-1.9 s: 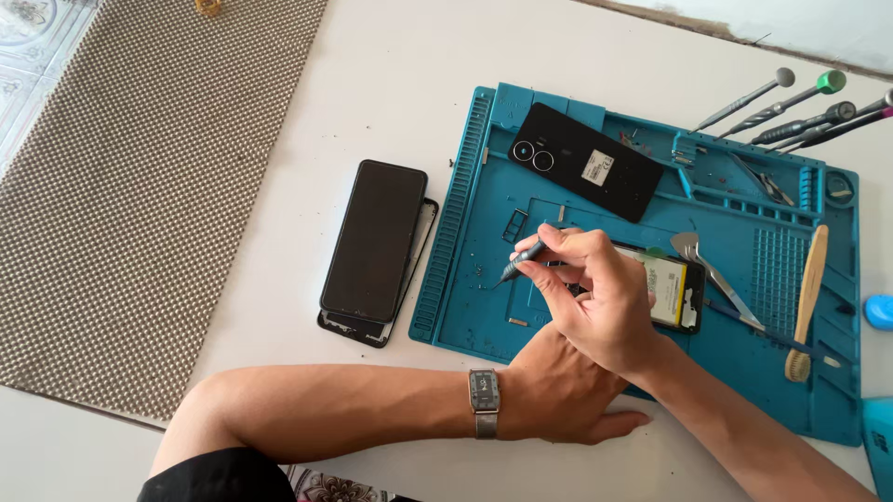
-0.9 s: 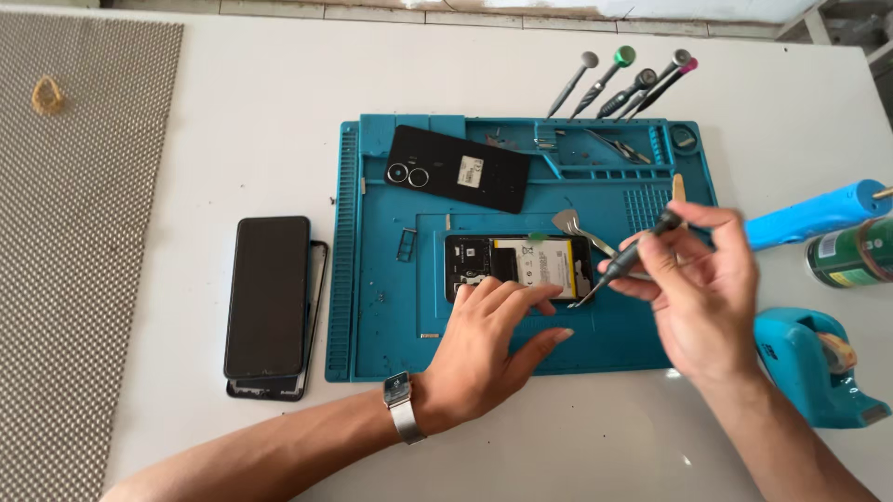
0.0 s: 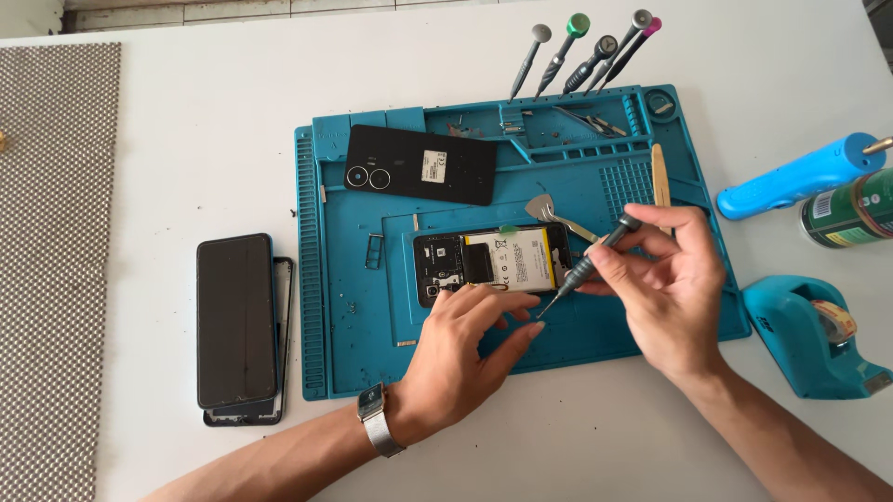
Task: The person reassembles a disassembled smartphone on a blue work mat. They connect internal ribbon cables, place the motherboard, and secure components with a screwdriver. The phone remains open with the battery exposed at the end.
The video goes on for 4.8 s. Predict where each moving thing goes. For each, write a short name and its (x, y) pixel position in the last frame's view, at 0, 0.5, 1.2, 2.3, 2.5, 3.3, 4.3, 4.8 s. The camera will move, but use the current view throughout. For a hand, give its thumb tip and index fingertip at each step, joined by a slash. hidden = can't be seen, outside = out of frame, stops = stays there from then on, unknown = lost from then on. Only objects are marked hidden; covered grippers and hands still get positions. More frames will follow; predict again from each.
gray precision screwdriver: (587, 264) (587, 266) (586, 272) (587, 189) (583, 188) (578, 194) stops
left hand: (534, 333)/(530, 306) (534, 334)/(528, 327) (532, 334)/(520, 333) (555, 370)/(543, 294) stops
right hand: (603, 252)/(629, 210) (598, 258)/(627, 216) (596, 272)/(634, 232) (591, 186)/(625, 156) (585, 187)/(619, 152) (581, 195)/(611, 166) stops

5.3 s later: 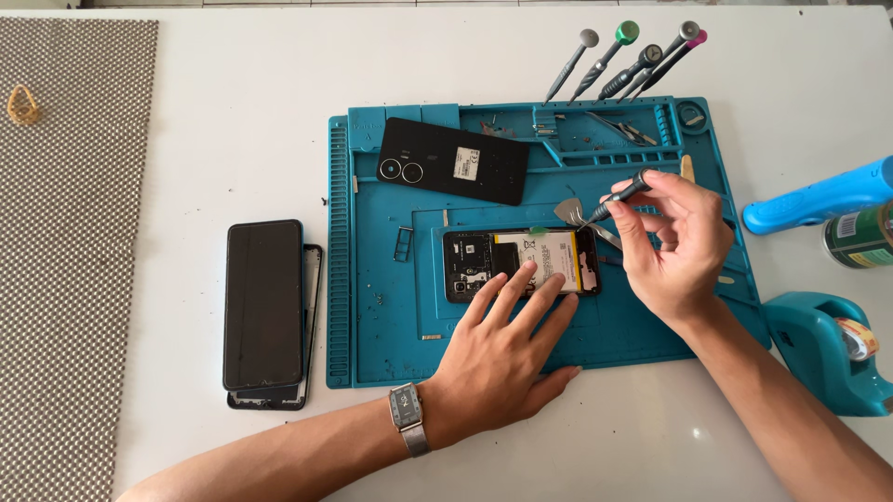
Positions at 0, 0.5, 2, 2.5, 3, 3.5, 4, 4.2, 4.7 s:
gray precision screwdriver: (614, 202) (614, 205) (618, 203) (611, 250) stops
left hand: (576, 375)/(570, 300) (576, 373)/(571, 300) (577, 374)/(570, 300) (552, 319)/(547, 289) (551, 319)/(545, 308) stops
right hand: (616, 203)/(652, 178) (615, 207)/(654, 182) (619, 203)/(663, 181) (630, 238)/(675, 202) (630, 243)/(675, 207) (628, 249)/(675, 214) stops

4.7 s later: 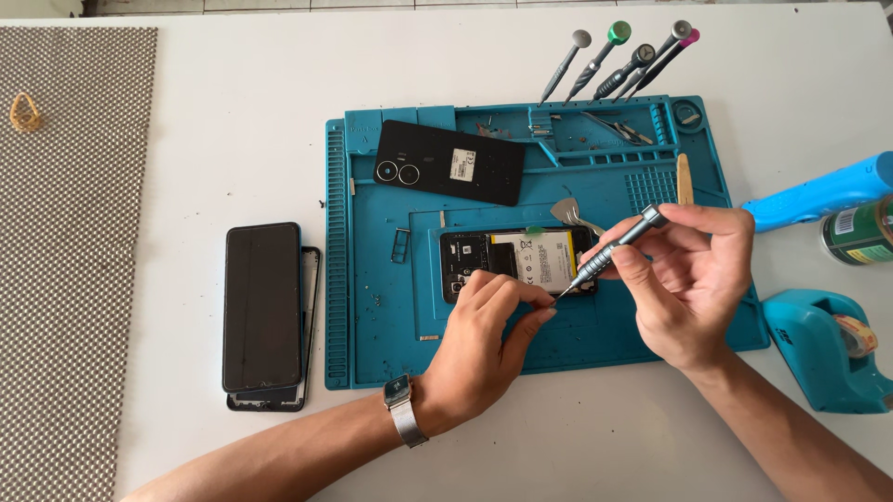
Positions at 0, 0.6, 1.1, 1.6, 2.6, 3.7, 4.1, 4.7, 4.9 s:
gray precision screwdriver: (608, 252) (609, 255) (608, 257) (605, 259) (606, 260) (607, 263) (606, 263) (626, 210) (621, 207)
left hand: (547, 317)/(543, 306) (548, 316)/(544, 305) (550, 319)/(541, 309) (550, 319)/(541, 311) (548, 319)/(542, 311) (548, 319)/(539, 312) (549, 317)/(539, 311) (573, 370)/(564, 315) (575, 375)/(562, 310)
right hand: (623, 247)/(669, 213) (623, 250)/(671, 215) (621, 253)/(670, 218) (619, 258)/(666, 224) (619, 259)/(667, 226) (619, 263)/(669, 228) (617, 263)/(670, 228) (633, 214)/(681, 190) (627, 210)/(669, 187)

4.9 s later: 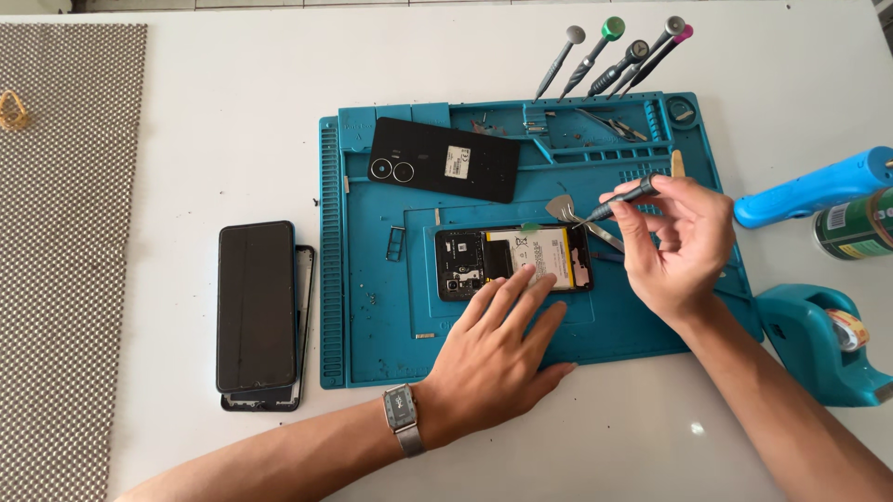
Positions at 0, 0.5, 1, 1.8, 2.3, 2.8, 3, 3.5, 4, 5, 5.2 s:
gray precision screwdriver: (615, 204) (606, 204) (593, 208) (599, 210) (602, 208) (610, 203) (604, 199) (385, 224) (363, 236) (631, 245) (636, 258)
left hand: (571, 371)/(557, 307) (570, 372)/(552, 309) (569, 371)/(552, 308) (570, 372)/(553, 310) (570, 371)/(553, 310) (570, 373)/(551, 315) (571, 374)/(552, 316) (570, 371)/(556, 309) (571, 371)/(553, 323) (570, 326)/(563, 294) (569, 325)/(564, 307)
right hand: (621, 206)/(662, 183) (612, 206)/(648, 183) (590, 225)/(633, 199) (587, 225)/(626, 201) (598, 217)/(639, 197) (601, 206)/(652, 193) (602, 200)/(646, 182) (394, 211)/(403, 173) (361, 230)/(362, 196) (653, 241)/(704, 198) (657, 258)/(706, 217)

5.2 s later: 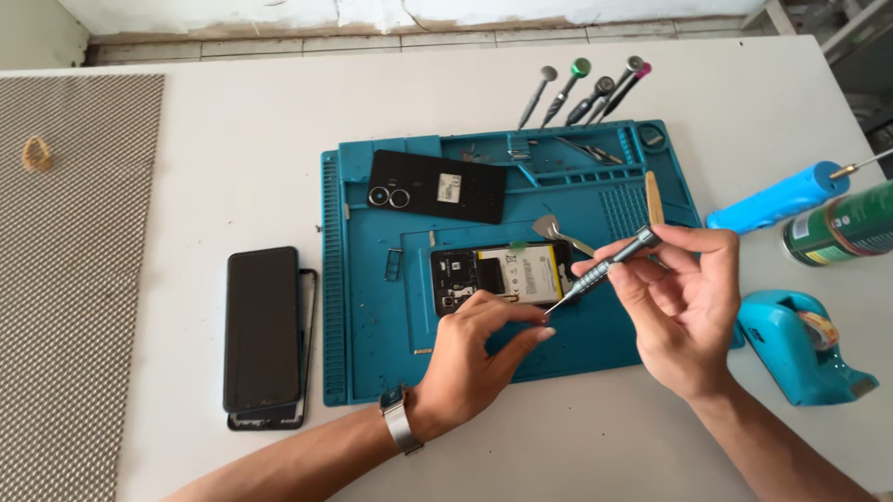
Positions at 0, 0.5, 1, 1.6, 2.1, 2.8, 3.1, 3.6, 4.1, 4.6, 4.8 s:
gray precision screwdriver: (601, 271) (602, 275) (600, 279) (602, 276) (595, 281) (592, 283) (593, 285) (607, 236) (597, 237) (573, 240) (577, 234)
left hand: (547, 336)/(542, 320) (542, 336)/(538, 326) (543, 335)/(540, 319) (552, 346)/(541, 324) (539, 335)/(536, 325) (539, 334)/(535, 326) (541, 336)/(536, 313) (559, 379)/(547, 323) stops
right hand: (620, 270)/(658, 231) (621, 275)/(659, 236) (618, 278)/(654, 240) (615, 280)/(653, 243) (610, 288)/(648, 250) (607, 290)/(644, 255) (607, 289)/(646, 256) (616, 243)/(655, 219) (602, 243)/(636, 216) (573, 251)/(601, 230) (570, 252)/(600, 226)

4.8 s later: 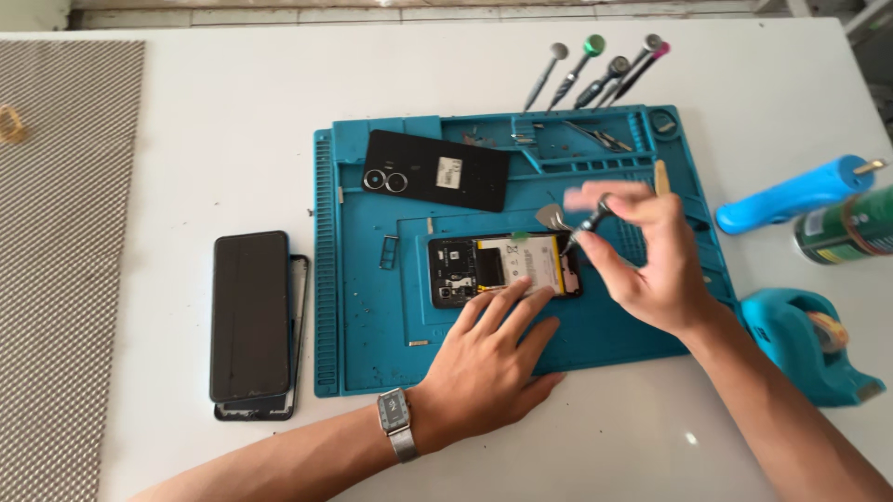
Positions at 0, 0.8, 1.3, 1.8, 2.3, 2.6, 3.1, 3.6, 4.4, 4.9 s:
gray precision screwdriver: (589, 224) (594, 234) (596, 227) (635, 208) (447, 277) (340, 272) (349, 281) (467, 235) (617, 270) (613, 272)
left hand: (560, 381)/(551, 320) (557, 381)/(548, 320) (558, 381)/(548, 321) (560, 382)/(552, 323) (567, 421)/(554, 409) (568, 423)/(557, 406) (572, 420)/(559, 403) (570, 405)/(568, 393) (551, 331)/(560, 316) (545, 326)/(553, 319)
right hand: (579, 244)/(614, 217) (608, 257)/(626, 225) (604, 244)/(634, 215) (640, 215)/(695, 198) (464, 285)/(482, 244) (357, 280)/(357, 245) (362, 287)/(360, 254) (488, 237)/(511, 183) (640, 271)/(674, 227) (634, 275)/(674, 228)

